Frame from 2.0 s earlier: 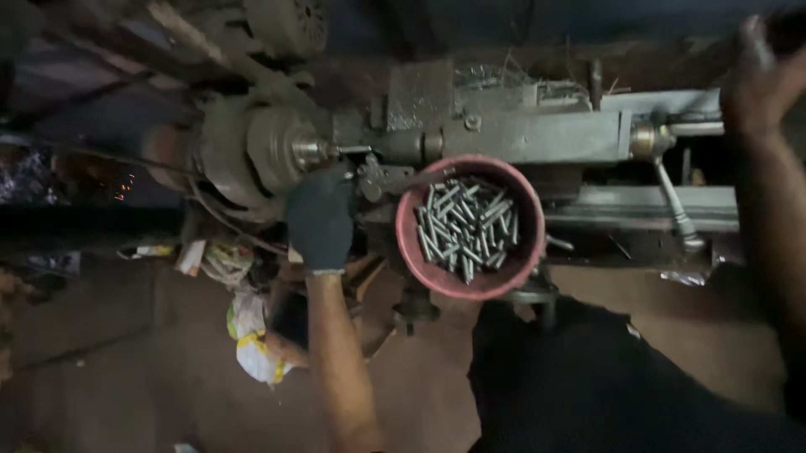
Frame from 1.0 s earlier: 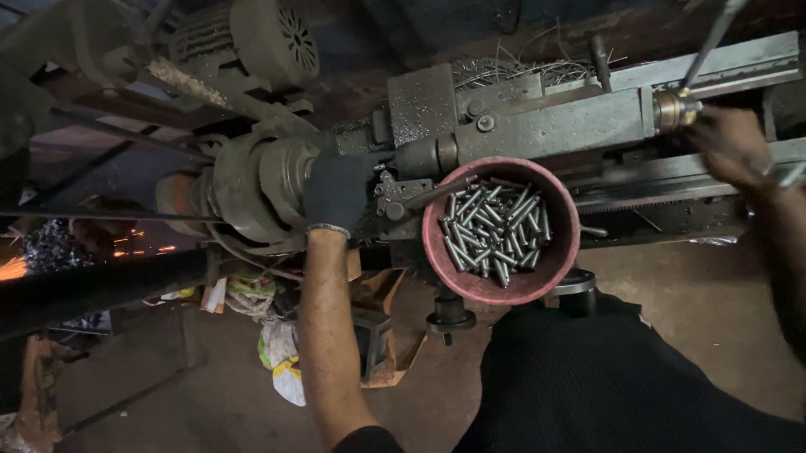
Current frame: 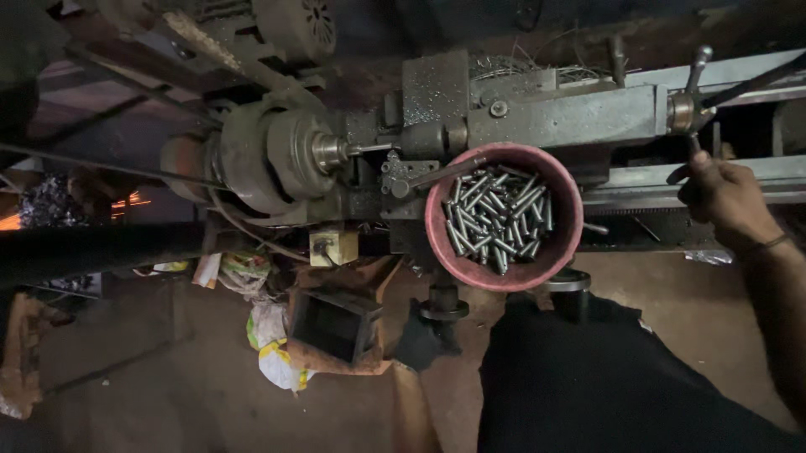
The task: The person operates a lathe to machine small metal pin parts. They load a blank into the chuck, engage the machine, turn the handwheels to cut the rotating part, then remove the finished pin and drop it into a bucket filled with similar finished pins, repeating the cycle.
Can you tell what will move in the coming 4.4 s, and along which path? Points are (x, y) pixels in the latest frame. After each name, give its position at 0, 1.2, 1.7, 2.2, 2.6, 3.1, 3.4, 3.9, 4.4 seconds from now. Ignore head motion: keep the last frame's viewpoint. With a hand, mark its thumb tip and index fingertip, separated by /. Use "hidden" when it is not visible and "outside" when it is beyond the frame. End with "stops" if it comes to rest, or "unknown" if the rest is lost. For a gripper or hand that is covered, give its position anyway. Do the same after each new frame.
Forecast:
spoked tailstock handwheel: (690, 113) (693, 121) (688, 124) (679, 122) stops
steel pin: hidden hidden hidden hidden hidden (336, 163) (345, 159) (358, 154) (368, 150)
left hand: (426, 314)/(421, 309) (461, 311)/(450, 310) (396, 284)/(382, 270) (483, 185)/(484, 175) (497, 200)/(495, 196) (354, 166)/(345, 152) (365, 145)/(368, 131) (364, 156)/(367, 152) (361, 181)/(354, 169)
right hand: (698, 155)/(677, 183) (671, 172)/(685, 201) (747, 51)/(774, 15) (675, 93)/(686, 67) (659, 119)/(667, 92) (665, 128)/(671, 114) (676, 126)/(673, 118) (672, 141)/(673, 141) (678, 164)/(676, 149)

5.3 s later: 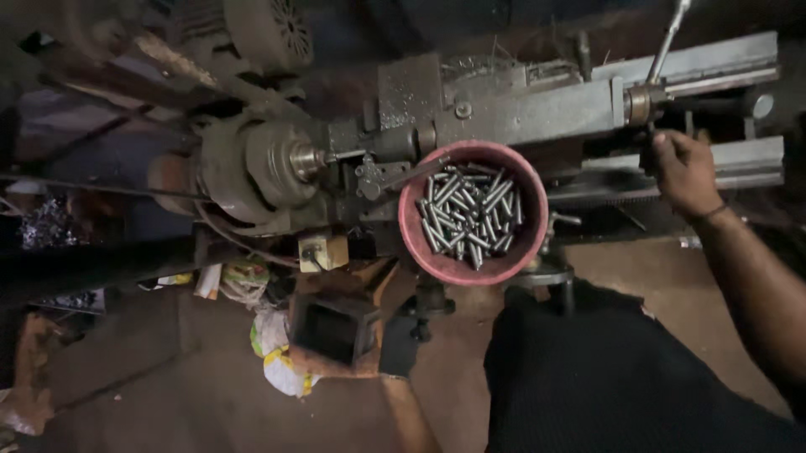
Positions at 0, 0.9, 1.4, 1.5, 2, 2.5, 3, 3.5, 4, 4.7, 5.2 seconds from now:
left hand: (419, 312)/(412, 299) (432, 308)/(420, 308) (414, 272)/(406, 277) (462, 247)/(455, 241) (480, 208)/(482, 194) (346, 166)/(340, 162) (340, 160)/(341, 160) (343, 158)/(342, 155) (408, 318)/(403, 304) (444, 315)/(424, 307) (438, 306)/(418, 294)
right hand: (652, 129)/(640, 141) (620, 134)/(634, 146) (672, 49)/(702, 3) (636, 76)/(658, 21) (638, 106)/(631, 57) (634, 122)/(638, 118) (632, 123)/(635, 119) (692, 145)/(687, 156) (655, 127)/(648, 153) (658, 130)/(647, 154) (622, 137)/(643, 148)

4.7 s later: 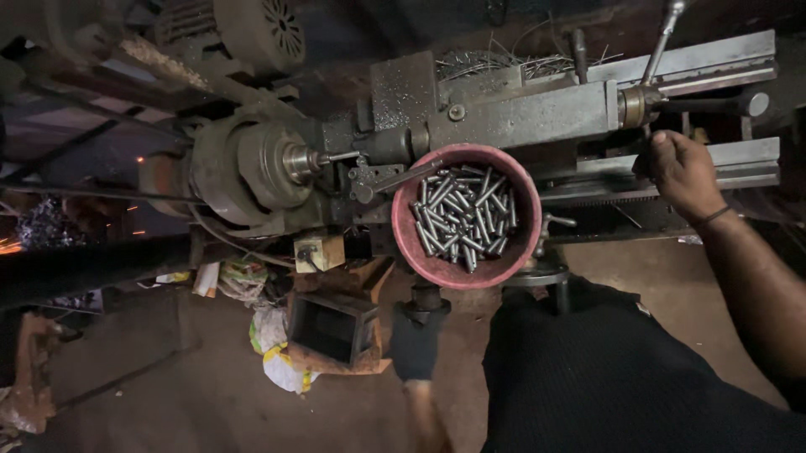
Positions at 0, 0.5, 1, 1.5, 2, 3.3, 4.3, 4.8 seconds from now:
left hand: (439, 314)/(419, 306) (433, 305)/(414, 293) (414, 270)/(400, 261) (497, 195)/(492, 184) (367, 175)/(358, 166) (338, 221)/(327, 212) (423, 312)/(422, 308) (425, 309)/(421, 304)
right hand: (653, 129)/(641, 153) (617, 135)/(638, 146) unknown

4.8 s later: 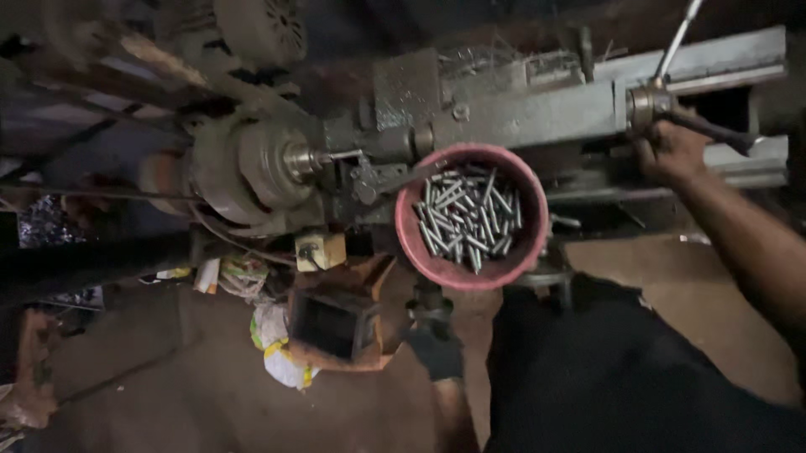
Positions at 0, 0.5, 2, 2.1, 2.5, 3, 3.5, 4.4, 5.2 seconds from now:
spoked tailstock handwheel: (655, 106) hidden (638, 108) (639, 107) (639, 109) (643, 111) (645, 110) stops
steel pin: hidden hidden hidden hidden (310, 199) (347, 149) (349, 154) (341, 155) (341, 155)
steel pin: hidden hidden hidden hidden (330, 226) hidden hidden (407, 331) hidden
left hand: (426, 308)/(422, 303) (419, 256)/(415, 238) (450, 201)/(447, 193) (450, 204)/(445, 202) (327, 203)/(339, 194) (332, 153)/(331, 151) (333, 159)/(331, 163) (402, 316)/(397, 302) (425, 321)/(414, 312)

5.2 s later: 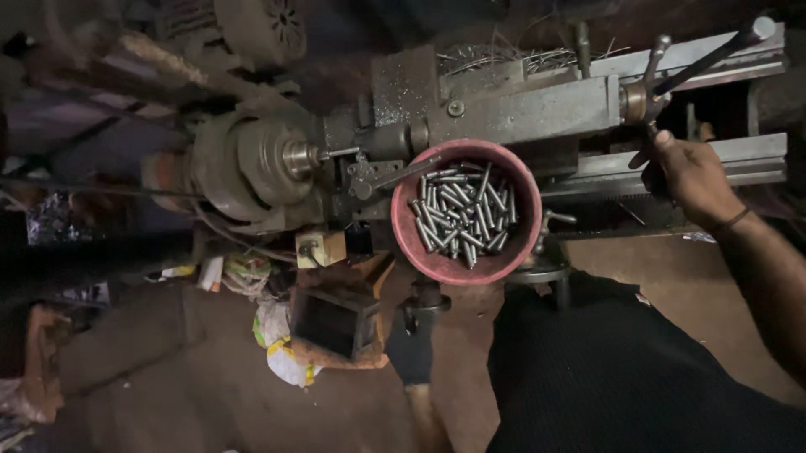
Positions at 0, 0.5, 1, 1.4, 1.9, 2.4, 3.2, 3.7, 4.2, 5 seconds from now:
steel pin: hidden hidden (347, 303) (347, 264) (346, 211) (346, 151) (346, 151) (346, 151) (346, 151) hidden
left hand: (425, 316)/(414, 307) (457, 319)/(441, 305) (360, 299)/(353, 294) (345, 149)/(353, 135) (349, 163)/(347, 154) (347, 241)/(333, 219) (414, 311)/(409, 299) (450, 295)/(436, 288) (364, 275)/(357, 272) (488, 199)/(473, 192)
right hand: (663, 135)/(642, 168) (638, 151)/(654, 175) (701, 36)/outside (670, 55)/(675, 26) (661, 125)/(652, 120) (652, 139)/(635, 169) (660, 140)/(640, 171) (648, 155)/(664, 179) (692, 17)/outside (621, 97)/(632, 56)

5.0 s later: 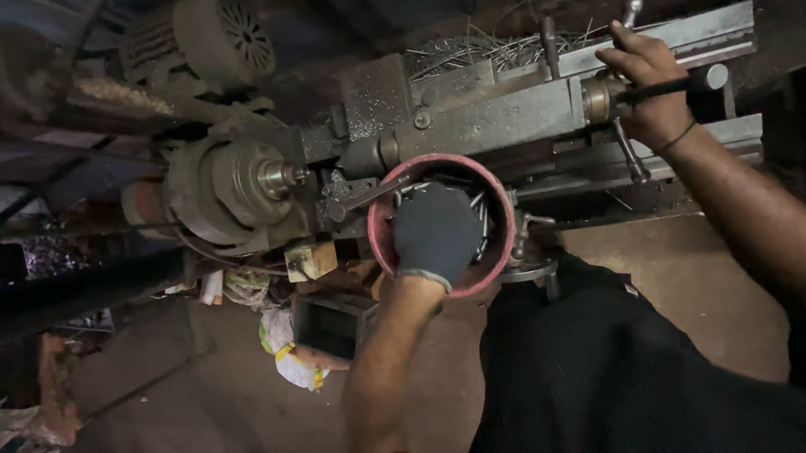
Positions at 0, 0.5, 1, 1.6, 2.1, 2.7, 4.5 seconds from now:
steel pin: hidden (360, 207) hidden hidden (333, 164) (322, 165) (322, 165)
left hand: (465, 204)/(449, 198) (385, 216)/(391, 208) (312, 166)/(320, 152) (317, 174)/(321, 161) (319, 171)/(315, 166) (393, 314)/(385, 303) (337, 290)/(318, 281)
right hand: (590, 90)/(596, 49) (598, 88)/(599, 53) (595, 85)/(601, 53) (598, 78)/(609, 33) (657, 100)/(640, 137) (605, 125)/(600, 128) unknown

